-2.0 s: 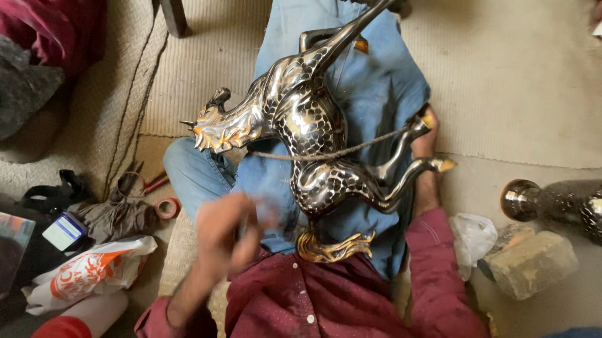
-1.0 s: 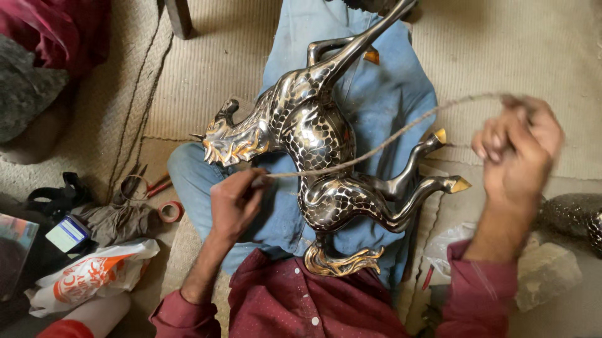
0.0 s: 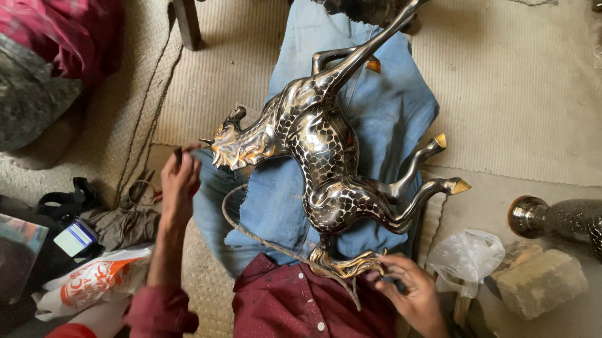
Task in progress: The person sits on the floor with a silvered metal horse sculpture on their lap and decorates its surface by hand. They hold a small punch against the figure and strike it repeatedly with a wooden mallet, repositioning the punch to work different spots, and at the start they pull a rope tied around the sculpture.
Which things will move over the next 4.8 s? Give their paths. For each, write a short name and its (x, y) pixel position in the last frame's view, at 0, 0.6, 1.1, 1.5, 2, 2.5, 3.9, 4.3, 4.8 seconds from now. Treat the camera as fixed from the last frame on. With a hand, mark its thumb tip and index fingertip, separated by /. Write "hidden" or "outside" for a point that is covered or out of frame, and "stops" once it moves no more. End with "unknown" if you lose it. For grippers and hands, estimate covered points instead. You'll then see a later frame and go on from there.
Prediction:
silver and gold metal horse sculpture: (325, 148) (323, 149) (324, 167) (321, 166) (319, 170) (313, 171) (360, 148) (336, 144) (336, 145)
small metal punch with red band: (179, 158) (206, 130) (211, 232) (216, 234) (220, 208) (217, 222) (293, 292) (273, 288) (275, 277)
left hand: (189, 152)/(202, 142) (217, 136)/(228, 117) (230, 230)/(227, 202) (226, 245)/(234, 208) (227, 203)/(240, 201) (235, 220)/(237, 218) (298, 237)/(313, 259) (276, 238)/(300, 250) (260, 248)/(273, 264)
right hand: (379, 282)/(383, 257) (381, 264)/(389, 248) (447, 229)/(441, 205) (457, 216)/(433, 193) (461, 212)/(431, 185) (436, 228)/(435, 178) (289, 12)/outside (237, 23)/outside (414, 173)/(422, 157)

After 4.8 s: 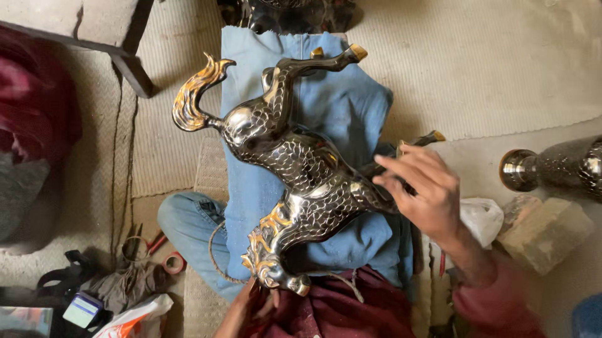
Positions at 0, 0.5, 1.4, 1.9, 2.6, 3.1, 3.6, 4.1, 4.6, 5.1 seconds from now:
silver and gold metal horse sculpture: (301, 160) (300, 155) (299, 155) (287, 149) stops
thin brown rope: (229, 278) (229, 278) (229, 278) (229, 278) (246, 278) (310, 272) (321, 227) (334, 212) (336, 211) (334, 225)
small metal punch with red band: (278, 300) (279, 289) (273, 286) (289, 296) hidden hidden hidden (293, 221) (275, 213) (290, 214)
left hand: (259, 274)/(276, 285) (283, 298)/(293, 303) (276, 292)/(273, 304) (306, 294)/(312, 294) (270, 293)/(279, 270) (252, 272)/(251, 262) (207, 243)/(201, 231) (284, 231)/(281, 227) (285, 224)/(275, 197) (300, 223)/(295, 214)
right hand: (371, 175)/(374, 157) (394, 140)/(384, 134) (382, 146)/(381, 139) (360, 117)/(357, 109) (337, 311)/(323, 301) (401, 274)/(397, 266) (418, 174)/(416, 168) (413, 124)/(397, 113) (409, 158)/(400, 150) (404, 233)/(412, 208)

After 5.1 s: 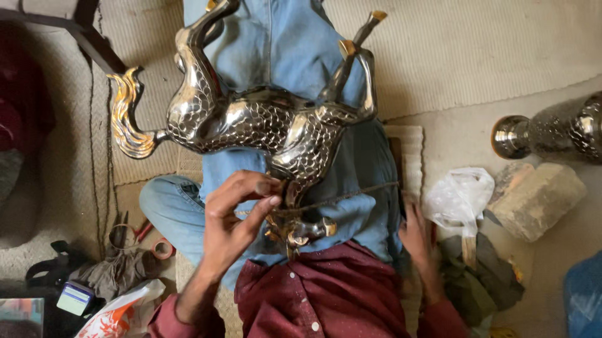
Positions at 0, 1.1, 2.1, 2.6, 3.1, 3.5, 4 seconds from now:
small metal punch with red band: (266, 189) (313, 164) (322, 164) (326, 164) (317, 175) (329, 166) (319, 167)
dark flat wooden mallet: (399, 183) (481, 147) (393, 168) (390, 164) (380, 167) (401, 151) (395, 158)
left hand: (278, 198)/(272, 188) (318, 173)/(314, 148) (323, 175)/(316, 163) (322, 176)/(322, 155) (323, 178)/(322, 170) (324, 177)/(327, 155) (324, 170)/(327, 158)
right hand: (397, 207)/(405, 180) (439, 210)/(472, 167) (435, 158)/(391, 141) (419, 178)/(413, 136) (443, 157)/(404, 143) (433, 166)/(429, 132) (443, 161)/(410, 132)

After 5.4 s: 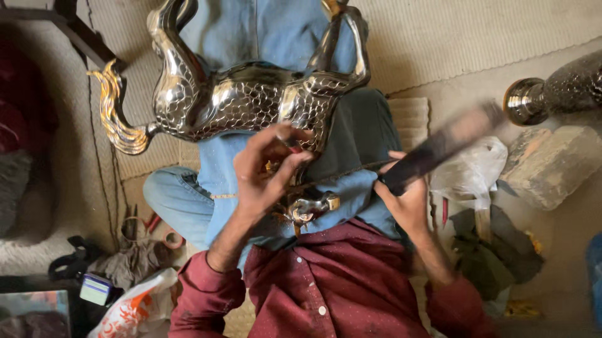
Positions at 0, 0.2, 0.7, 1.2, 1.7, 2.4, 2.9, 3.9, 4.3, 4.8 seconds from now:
small metal punch with red band: (292, 145) (292, 148) (295, 146) (299, 144) (302, 143) (306, 141) (308, 142) (295, 155) (297, 150) (299, 143)
dark flat wooden mallet: (435, 150) (416, 127) (352, 150) (375, 136) (359, 114) (370, 95) (398, 78) (354, 129) (353, 125) (356, 80)
left hand: (302, 154)/(287, 126) (303, 155)/(295, 133) (289, 166)/(282, 143) (306, 155)/(304, 145) (308, 157)/(305, 136) (310, 157)/(308, 128) (310, 154)/(308, 128) (301, 160)/(290, 152) (301, 160)/(293, 149) (303, 159)/(298, 131)
right hand: (375, 182)/(385, 168) (394, 188)/(420, 151) (403, 153)/(376, 135) (411, 141)/(372, 103) (422, 131)/(360, 103) (411, 134)/(397, 71) (414, 136)/(384, 89) (397, 137)/(370, 99) (402, 137)/(358, 93) (401, 140)/(361, 80)

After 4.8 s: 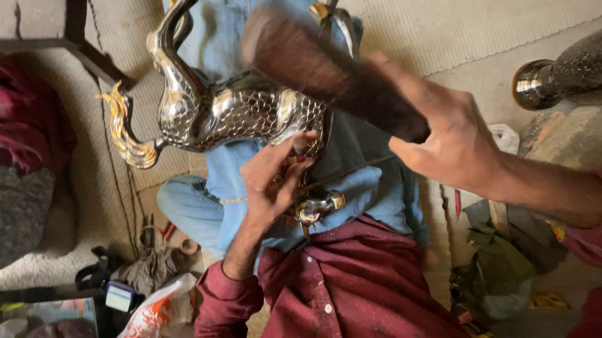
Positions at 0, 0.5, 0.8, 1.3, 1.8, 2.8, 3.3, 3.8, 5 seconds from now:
small metal punch with red band: (299, 149) (301, 150) (300, 150) (304, 166) (292, 160) (292, 153) (297, 161) (297, 159) (288, 164)
dark flat wooden mallet: (348, 86) (355, 113) (360, 114) (373, 134) (365, 130) (347, 110) (361, 129) (361, 125) (350, 116)
left hand: (304, 165)/(296, 138) (306, 161)/(300, 134) (307, 161)/(299, 132) (305, 163)/(305, 152) (299, 162)/(290, 148) (299, 165)/(290, 141) (300, 164)/(292, 138) (305, 162)/(293, 145) (301, 171)/(285, 152)
right hand: (397, 141)/(352, 87) (415, 132)/(355, 106) (395, 130)/(353, 85) (412, 136)/(360, 103) (410, 139)/(349, 99) (403, 124)/(343, 98) (396, 128)/(334, 93) (397, 129)/(350, 86) (394, 112)/(335, 85)

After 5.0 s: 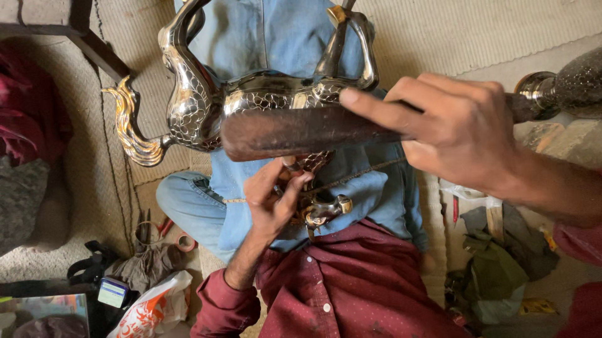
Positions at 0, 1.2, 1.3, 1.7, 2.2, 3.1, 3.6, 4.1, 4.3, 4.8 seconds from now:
small metal punch with red band: (293, 167) (300, 162) (301, 168) (302, 164) (305, 169) (310, 168) (311, 164) (268, 154) (260, 148) (318, 138)
dark flat wooden mallet: (362, 124) (341, 93) (362, 132) (347, 123) (369, 133) (373, 133) (371, 119) (368, 132) (440, 140) (480, 134)
left hand: (305, 174)/(291, 155) (310, 177)/(298, 149) (311, 174)/(300, 157) (312, 174)/(302, 147) (313, 174)/(305, 159) (319, 175)/(312, 159) (316, 178)/(314, 152) (281, 163)/(275, 146) (276, 155)/(248, 128) (323, 156)/(321, 115)
right hand: (404, 121)/(351, 94) (399, 127)/(339, 106) (389, 132)/(342, 94) (397, 137)/(330, 96) (406, 141)/(352, 97) (408, 133)/(358, 95) (424, 126)/(356, 110) (403, 151)/(382, 101) (397, 173)/(414, 143) (427, 183)/(446, 159)

